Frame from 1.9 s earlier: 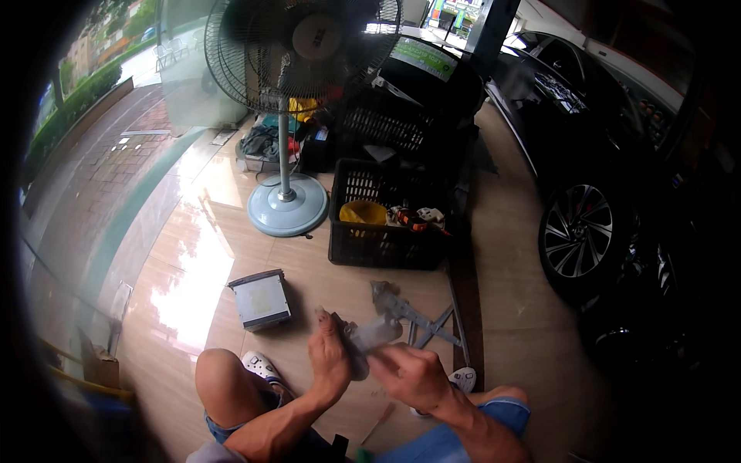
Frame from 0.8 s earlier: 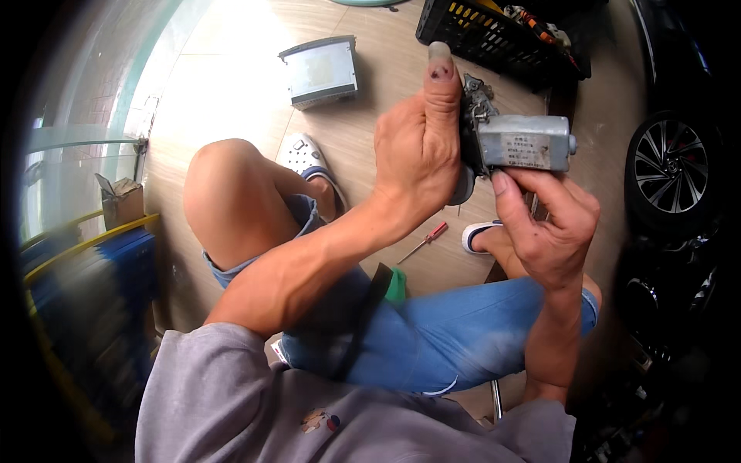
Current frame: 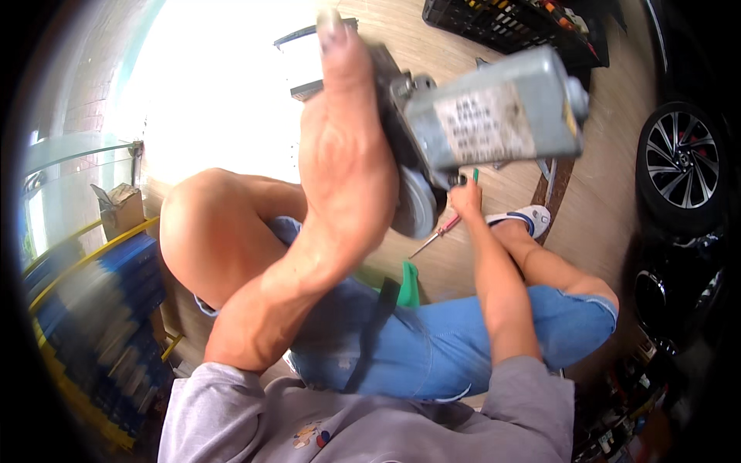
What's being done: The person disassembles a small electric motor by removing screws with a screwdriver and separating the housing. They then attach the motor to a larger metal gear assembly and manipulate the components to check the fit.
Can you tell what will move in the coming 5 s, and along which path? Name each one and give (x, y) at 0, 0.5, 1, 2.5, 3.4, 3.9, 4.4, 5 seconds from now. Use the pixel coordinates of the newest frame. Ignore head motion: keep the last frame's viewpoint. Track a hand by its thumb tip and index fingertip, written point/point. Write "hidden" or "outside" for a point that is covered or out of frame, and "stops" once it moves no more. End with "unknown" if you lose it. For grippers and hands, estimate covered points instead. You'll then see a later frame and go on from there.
silver electric motor with gearbox: (469, 127) (484, 161) (486, 162) (549, 281) (556, 284) (553, 269) (554, 258) (552, 253)
small metal screw: hidden hidden hidden (568, 246) (555, 242) (549, 233) hidden hidden
left hand: (326, 28)/(414, 100) (396, 57)/(426, 113) (387, 53)/(435, 109) (540, 174)/(516, 225) (567, 207)/(528, 231) (558, 216)/(542, 206) (555, 207)/(523, 201) (549, 197)/(529, 192)
right hand: (453, 183)/(453, 183) (433, 196)/(438, 189) (439, 200)/(440, 197) (573, 254)/(579, 236) (563, 254)/(563, 233) (558, 240)/(555, 228) (559, 224)/(554, 214) (556, 211)/(546, 213)

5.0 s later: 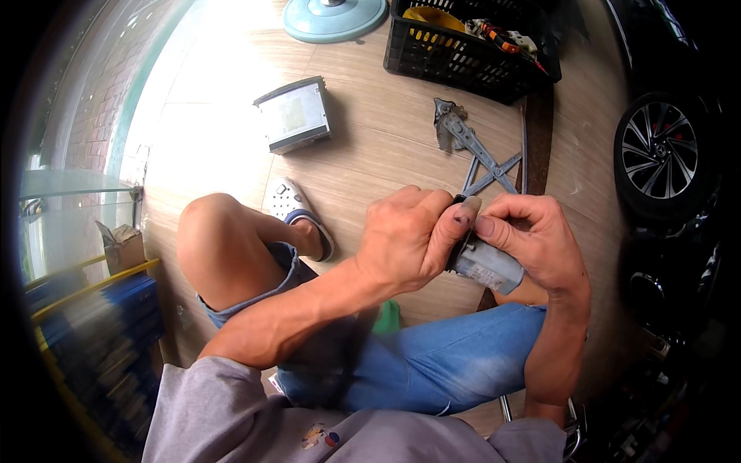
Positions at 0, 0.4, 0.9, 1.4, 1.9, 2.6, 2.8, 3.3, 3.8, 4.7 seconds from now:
silver electric motor with gearbox: (483, 263) (480, 262) (481, 261) (479, 261) (478, 259) (471, 261) (469, 260) (463, 268) (452, 246) (471, 270)
small metal screw: hidden hidden hidden hidden hidden hidden hidden (458, 232) (447, 214) hidden
left hand: (467, 212)/(457, 213) (463, 209)/(452, 213) (470, 212)/(452, 216) (469, 212)/(447, 218) (465, 208)/(440, 217) (460, 208)/(434, 224) (459, 206)/(435, 222) (425, 174)/(431, 235) (430, 168)/(448, 223) (469, 200)/(454, 258)
right hand: (477, 224)/(474, 229) (475, 219)/(472, 227) (481, 221)/(476, 227) (476, 230)/(474, 221) (474, 222)/(471, 221) (469, 224)/(464, 225) (468, 222)/(463, 225) (457, 224)/(462, 232) (435, 240)/(443, 237) unknown

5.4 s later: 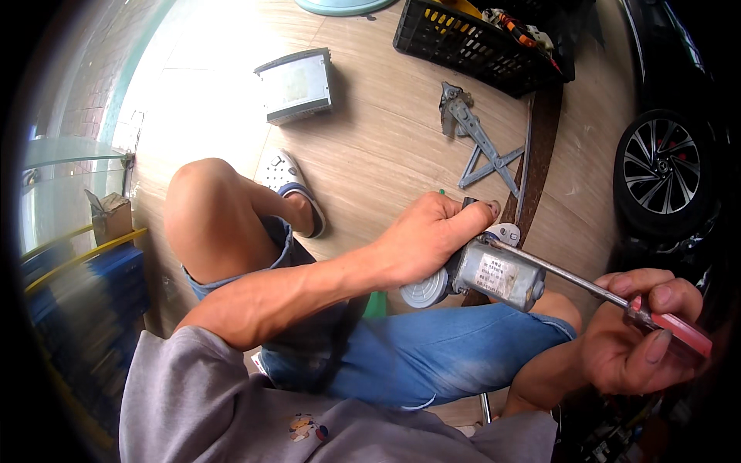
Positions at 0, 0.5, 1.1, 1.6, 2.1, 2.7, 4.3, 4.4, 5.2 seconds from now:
silver electric motor with gearbox: (484, 271) (488, 274) (488, 270) (483, 264) (484, 258) (482, 256) (481, 248) stops
red-handled screwdriver: (619, 301) (617, 299) (614, 290) (607, 276) (606, 266) (596, 265) (593, 245) stops
left hand: (495, 206)/(486, 254) (498, 210)/(483, 257) (497, 205)/(478, 255) (486, 201)/(466, 249) (484, 198)/(460, 251) (481, 198)/(454, 248) (478, 172)/(444, 239) (476, 171)/(444, 237) (471, 162)/(441, 232)
right hand: (660, 359)/(678, 303) (665, 335)/(669, 288) (656, 323)/(724, 282) (646, 315)/(720, 263) (666, 300)/(720, 243) (644, 300)/(692, 243) (641, 274)/(685, 210) (647, 268)/(691, 206) (635, 278)/(681, 227)

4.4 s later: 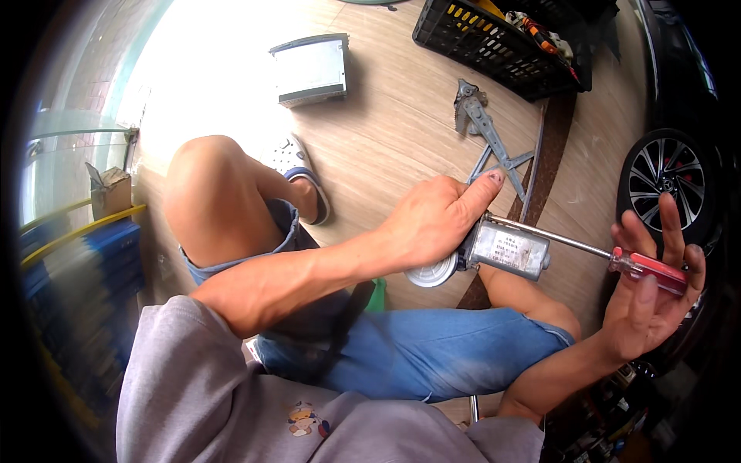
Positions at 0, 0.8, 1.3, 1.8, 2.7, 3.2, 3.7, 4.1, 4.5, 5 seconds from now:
silver electric motor with gearbox: (493, 248) (490, 245) (490, 244) (489, 247) (493, 245) (496, 243) (498, 246) (500, 249) (505, 257) (506, 254)
red-handled screwdriver: (606, 255) (603, 258) (603, 255) (603, 248) (605, 265) (633, 294) (624, 295) (624, 295) (609, 266) (630, 297)
small metal screw: (487, 218) (485, 213) (486, 210) (486, 215) (491, 207) (495, 202) (499, 204) (503, 206) stops
left hand: (496, 171)/(456, 235) (491, 162)/(453, 229) (491, 163)/(450, 228) (497, 169)/(446, 222) (498, 161)/(449, 219) (489, 147)/(471, 205) unknown
right hand: (655, 282)/(698, 229) (643, 291)/(688, 247) (641, 310)/(693, 256) (648, 294)/(697, 245) (635, 316)/(671, 292) (659, 357)/(711, 312) (650, 353)/(707, 315) (649, 357)/(705, 326) (641, 314)/(686, 297) (664, 344)/(704, 310)

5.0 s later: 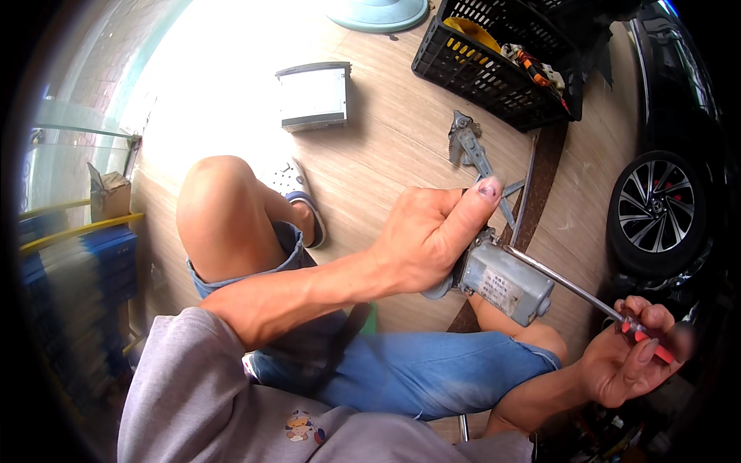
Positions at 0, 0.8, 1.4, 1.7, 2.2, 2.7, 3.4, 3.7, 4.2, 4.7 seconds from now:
silver electric motor with gearbox: (494, 278) (497, 277) (493, 271) (492, 277) (490, 276) (493, 279) (492, 282) (490, 278) (489, 278) (485, 266)
red-handled screwdriver: (611, 313) (605, 312) (602, 299) (601, 297) (601, 287) (601, 294) (600, 291) (596, 288) (596, 291) (592, 274)
small metal screw: (493, 238) (497, 236) (493, 235) (493, 243) (490, 241) (494, 243) (492, 246) (489, 242) (488, 243) (480, 231)
left hand: (484, 184)/(471, 239) (486, 183)/(472, 239) (487, 185)/(468, 234) (493, 195)/(466, 242) (495, 193)/(463, 242) (494, 193)/(462, 243) (496, 196)/(462, 247) (494, 195)/(460, 246) (492, 193)/(458, 244) (484, 187)/(454, 239)
right hand: (647, 352)/(687, 318) (640, 363)/(678, 328) (657, 355)/(697, 306) (645, 344)/(692, 290) (644, 340)/(673, 300) (644, 336)/(682, 288) (636, 328)/(683, 279) (638, 336)/(676, 289) (632, 332)/(672, 291) (625, 307)/(668, 265)

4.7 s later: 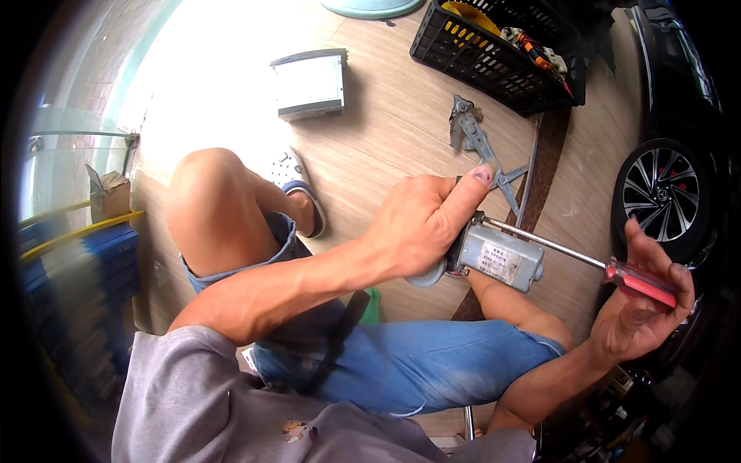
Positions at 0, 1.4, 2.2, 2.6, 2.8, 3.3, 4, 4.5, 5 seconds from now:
silver electric motor with gearbox: (486, 255) (487, 247) (483, 224) (483, 229) (485, 232) (485, 234) (483, 230) stops
red-handled screwdriver: (599, 264) (599, 255) (605, 279) (600, 277) (600, 273) (600, 271) (593, 279) (588, 269) (586, 271)
left hand: (484, 171)/(454, 226) (491, 163)/(457, 216) (477, 153)/(471, 212) (477, 156)/(470, 216) (479, 158)/(470, 217) (479, 161)/(469, 227) (472, 159)/(453, 224) (467, 155)/(450, 221) (468, 158)/(446, 223)
right hand: (633, 300)/(677, 257) (635, 295)/(682, 251) (660, 307)/(696, 253) (654, 298)/(691, 240) (652, 294)/(688, 237) (654, 289)/(685, 232) (646, 301)/(697, 249) (636, 296)/(684, 241) (634, 291)/(676, 238)

